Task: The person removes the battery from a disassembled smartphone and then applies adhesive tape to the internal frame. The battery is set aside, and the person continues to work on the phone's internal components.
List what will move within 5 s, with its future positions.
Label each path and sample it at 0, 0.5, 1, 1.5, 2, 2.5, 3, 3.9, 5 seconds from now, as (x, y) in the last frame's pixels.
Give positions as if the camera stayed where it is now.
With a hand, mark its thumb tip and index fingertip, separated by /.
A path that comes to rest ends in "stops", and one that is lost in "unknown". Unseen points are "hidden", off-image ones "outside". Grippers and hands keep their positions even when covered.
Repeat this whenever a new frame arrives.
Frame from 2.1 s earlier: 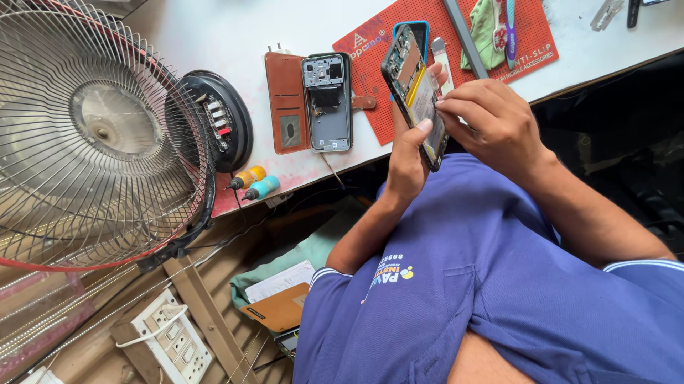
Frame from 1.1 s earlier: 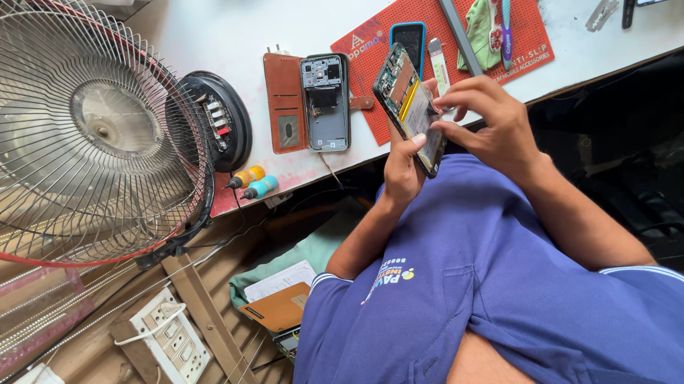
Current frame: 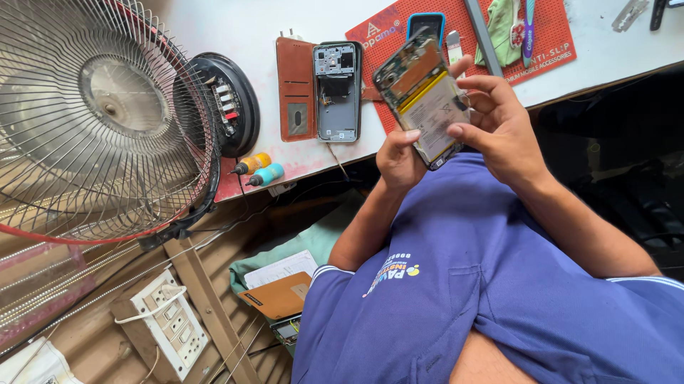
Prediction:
disassembled smartphone frame: (425, 99) (453, 63) (444, 68) (448, 65) (468, 56) (472, 51) (468, 54) (448, 160) (454, 106)
yellow-edged phone battery: (433, 113) (457, 85) (451, 88) (456, 82) (471, 81) (473, 75) (470, 65) (459, 158) (453, 100)
left hand: (414, 135)/(441, 72) (429, 96)/(415, 86) (417, 87)/(416, 84) (412, 87)/(412, 86) (457, 115)/(433, 110) (435, 102)/(430, 103) (431, 110)/(429, 111) (401, 167)/(432, 140) (418, 108)/(406, 87)
right hand: (455, 125)/(463, 84) (479, 96)/(499, 69) (477, 99)/(497, 74) (486, 81)/(499, 53) (497, 92)/(531, 67) (498, 84)/(531, 55) (501, 69)/(515, 45) (468, 134)/(459, 115) (473, 105)/(489, 61)

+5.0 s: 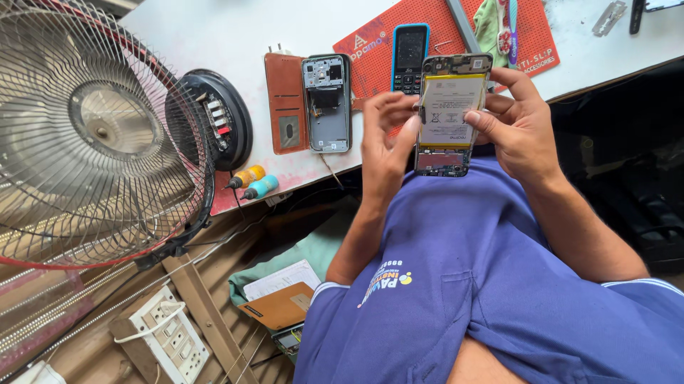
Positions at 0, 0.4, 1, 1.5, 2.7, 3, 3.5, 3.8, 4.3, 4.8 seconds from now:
disassembled smartphone frame: (451, 115) (444, 110) (441, 115) (439, 155) (426, 169) (424, 170) (429, 194) stops
yellow-edged phone battery: (450, 110) (444, 111) (440, 112) (441, 147) (426, 156) (425, 157) (432, 186) (434, 186) stops
left hand: (417, 119)/(404, 99) (423, 93)/(414, 90) (406, 100)/(405, 101) (412, 137)/(443, 61) (429, 179)/(421, 102) (433, 178)/(421, 98) (433, 194)/(426, 132) (435, 196)/(429, 132) (438, 200)/(434, 134) (437, 201)/(436, 136)
right hand: (470, 114)/(483, 71) (459, 123)/(480, 83) (463, 118)/(475, 73) (463, 136)/(450, 110) (429, 189)/(441, 175) (428, 188)/(433, 178) (439, 203)/(434, 197) (445, 204)/(437, 200) (449, 205)/(445, 205) (452, 207)/(447, 206)

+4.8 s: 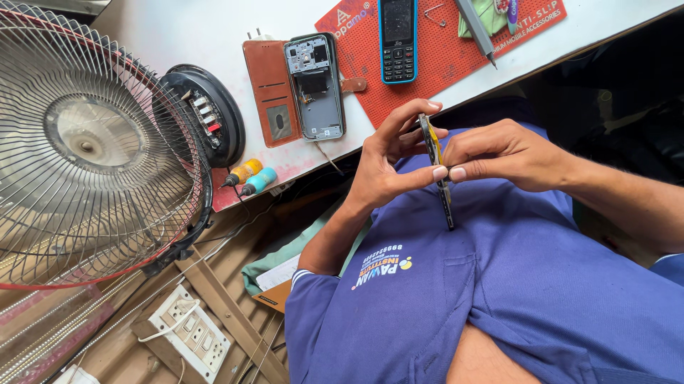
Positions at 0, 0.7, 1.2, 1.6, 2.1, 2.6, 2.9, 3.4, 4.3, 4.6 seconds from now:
right hand: (456, 179)/(452, 179) (460, 179)/(457, 180) (462, 180)/(461, 182) (462, 178)/(461, 180) (468, 179)/(467, 179) (469, 176)/(473, 179) (470, 177)/(474, 180) (472, 175)/(476, 179) (471, 178)/(474, 183) (466, 181)/(466, 187)

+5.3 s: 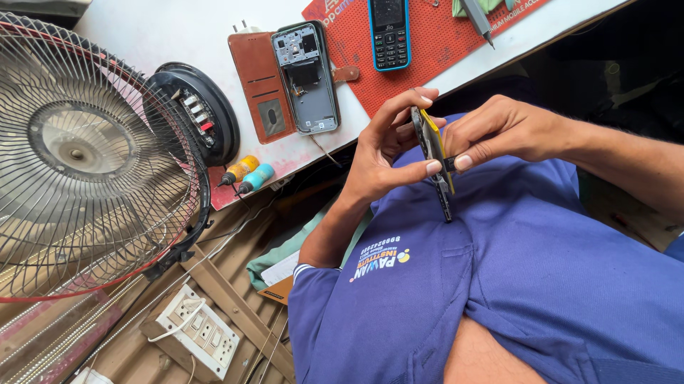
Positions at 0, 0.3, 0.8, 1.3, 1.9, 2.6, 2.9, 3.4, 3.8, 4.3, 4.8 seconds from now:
disassembled smartphone frame: (431, 163) (430, 164) (430, 164) (418, 164) (401, 146) (382, 127) (382, 116) (387, 116) (396, 120) (411, 114) (385, 117)
yellow-edged phone battery: (440, 150) (440, 151) (441, 151) (442, 143) (437, 116) (433, 90) (431, 73) (431, 76) (435, 80) (430, 75) (453, 107)
left hand: (435, 170)/(424, 105) (435, 171)/(424, 106) (435, 171)/(424, 106) (427, 173)/(415, 109) (396, 157)/(386, 73) (364, 109)/(367, 56) (350, 89)/(364, 45) (377, 90)/(375, 48) (396, 86)/(386, 56) (410, 84)/(403, 56) (370, 87)/(354, 55)
right hand: (461, 167)/(464, 172) (461, 168)/(464, 174) (462, 168)/(465, 173) (468, 163)/(469, 169) (474, 125)/(478, 120) (464, 74)/(468, 76) (463, 55)/(466, 56) (439, 68)/(447, 1) (437, 61)/(440, 22) (428, 76)/(419, 40) (446, 75)/(437, 66)

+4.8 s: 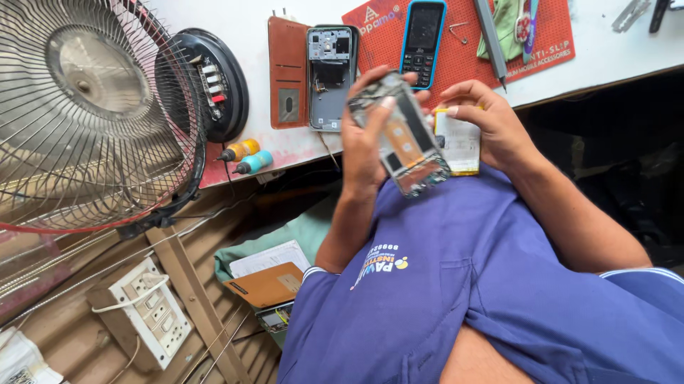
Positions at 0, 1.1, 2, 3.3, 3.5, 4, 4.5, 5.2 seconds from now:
disassembled smartphone frame: (399, 134) (341, 136) (444, 110) (409, 124) (404, 138) (371, 139) (384, 122) (354, 129)
yellow-edged phone battery: (457, 141) (319, 77) stops
left hand: (392, 105)/(384, 73) (287, 128)/(293, 97) (429, 125)/(425, 92) (415, 128)/(401, 111) (409, 135)/(396, 118) (360, 128)/(371, 104) (371, 104)/(386, 87) (340, 114)/(350, 94)
right hand: (454, 112)/(449, 102) (392, 104)/(382, 100) (474, 57)/(471, 38) (435, 126)/(442, 105) (447, 117)/(444, 110) (546, 83)/(579, 46) (579, 70)/(589, 53) (539, 31)/(540, 13)

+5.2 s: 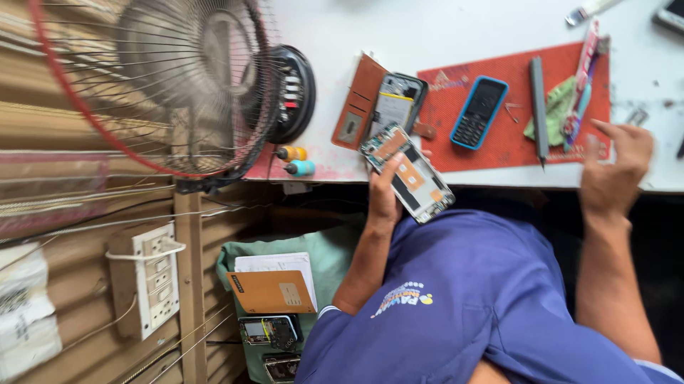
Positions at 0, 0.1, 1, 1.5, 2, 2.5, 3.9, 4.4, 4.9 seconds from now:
disassembled smartphone frame: (406, 173) (407, 173) (405, 170) (408, 117) (446, 101) (421, 114) (642, 240) (605, 270) (651, 273)
blue keypad phone: (479, 112) (479, 112) (457, 111) (529, 172) (538, 179) (538, 179) outside hidden hidden
left hand: (399, 156)/(411, 142) (397, 156)/(410, 142) (400, 151)/(414, 139) (420, 108)/(414, 72) (461, 111)/(456, 82) (440, 116)/(436, 46) (669, 236)/outside (629, 264)/(633, 227) (650, 287)/(677, 260)
right hand: (593, 142)/(598, 127) (564, 138)/(567, 129) (440, 130)/(479, 80) (503, 179)/(543, 144) (510, 185)/(551, 151) (515, 183)/(547, 148) outside unknown

